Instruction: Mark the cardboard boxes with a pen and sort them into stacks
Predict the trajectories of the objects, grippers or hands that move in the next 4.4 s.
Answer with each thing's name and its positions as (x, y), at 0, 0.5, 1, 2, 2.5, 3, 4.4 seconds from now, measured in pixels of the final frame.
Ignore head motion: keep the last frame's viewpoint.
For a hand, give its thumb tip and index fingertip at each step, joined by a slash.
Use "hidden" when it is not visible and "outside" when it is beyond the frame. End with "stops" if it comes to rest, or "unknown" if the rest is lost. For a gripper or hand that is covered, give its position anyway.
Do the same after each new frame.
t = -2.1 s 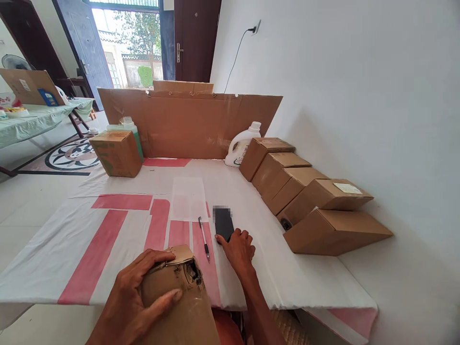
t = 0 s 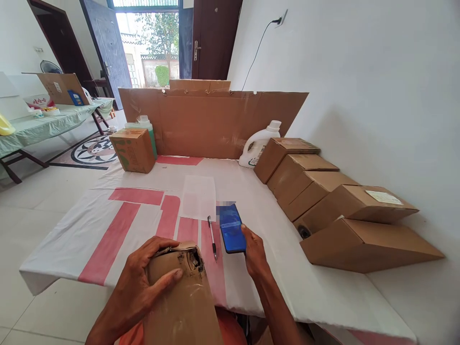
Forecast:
plain cardboard box with a torn corner: (180, 299) (179, 285) (184, 253) (316, 284) (449, 296) hidden (290, 198)
cardboard box with green coconut print: (133, 150) (133, 150) (133, 150) (133, 150) (133, 150) (133, 150) (172, 213)
left hand: (180, 265)/(179, 248) (143, 245)/(164, 228) unknown
right hand: (243, 221)/(237, 234) (236, 235)/(236, 236) (194, 289)/(192, 267) (364, 299)/(300, 260) (451, 324)/(433, 305) (205, 220)/(207, 214) (197, 210)/(194, 209)

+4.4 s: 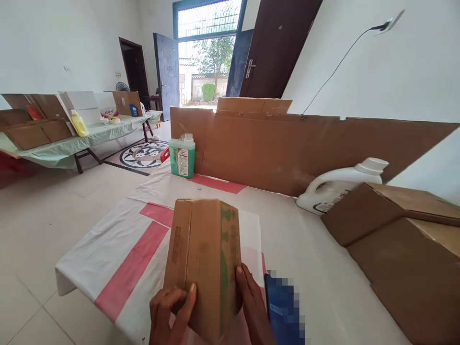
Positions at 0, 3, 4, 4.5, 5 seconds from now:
cardboard box with green coconut print: (203, 264) (207, 283) outside outside outside
left hand: (189, 319)/(191, 286) (166, 256)/(176, 245) outside/(168, 320) (172, 284)/(180, 255) unknown
right hand: (237, 268)/(229, 258) (237, 295)/(228, 261) unknown

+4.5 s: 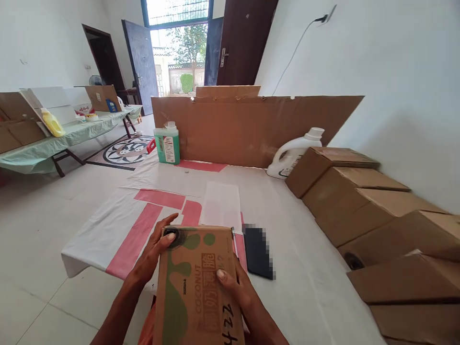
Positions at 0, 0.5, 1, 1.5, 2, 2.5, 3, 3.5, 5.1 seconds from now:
black and clear pen: (243, 222) (243, 222) (243, 222) (234, 233) (293, 250) (235, 259) (272, 204) (227, 252) (227, 252)
black smartphone: (257, 252) (257, 252) (257, 252) (257, 252) (257, 252) (257, 252) (257, 252) (257, 252) (193, 276)
cardboard box with green coconut print: (199, 286) (196, 271) (190, 279) (204, 285) (201, 284) (191, 289) (196, 287) (199, 283) (165, 312)
right hand: (223, 263)/(218, 242) (185, 234)/(204, 230) (176, 234)/(195, 230) (235, 260)/(234, 265) (258, 236)/(255, 232) (195, 252)/(189, 248) (233, 200)/(230, 205) (226, 257)/(229, 257) (228, 269)/(187, 279)

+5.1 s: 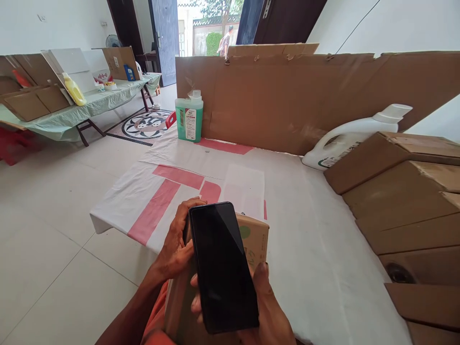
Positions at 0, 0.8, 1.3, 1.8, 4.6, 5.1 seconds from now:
black smartphone: (222, 266) (291, 249) (286, 253) stops
cardboard box with green coconut print: (188, 292) (197, 261) (199, 253) (199, 250) hidden (179, 128)
left hand: (206, 235)/(207, 206) (192, 223)/(189, 199) (178, 205)/(177, 192) (167, 234)/(177, 223) unknown
right hand: (259, 262)/(208, 261) (302, 241)/(287, 251) (297, 253)/(294, 258) (217, 288)/(219, 252) unknown

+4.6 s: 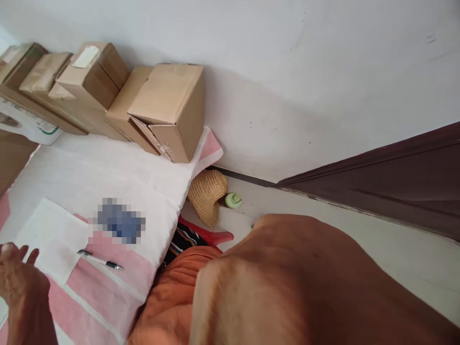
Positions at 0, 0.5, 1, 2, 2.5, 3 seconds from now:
plain cardboard box with a torn corner: (169, 110) (169, 110) (169, 110) (57, 252) (48, 319) (53, 316)

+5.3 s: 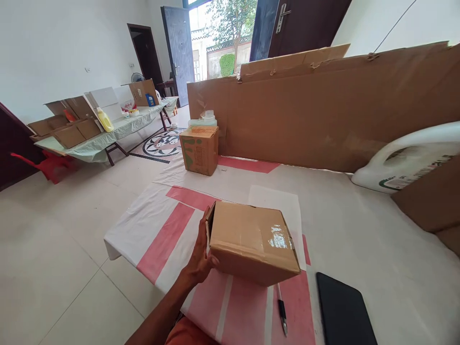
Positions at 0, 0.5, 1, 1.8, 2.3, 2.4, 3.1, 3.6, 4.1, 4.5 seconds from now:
plain cardboard box with a torn corner: (252, 241) (252, 240) (239, 247) (235, 268) (252, 332) (247, 340) outside outside outside outside
black and clear pen: (280, 305) (280, 305) (280, 305) (280, 305) (280, 305) (280, 305) (280, 305) (281, 282) hidden hidden
left hand: (216, 258)/(211, 213) (206, 235)/(217, 219) unknown

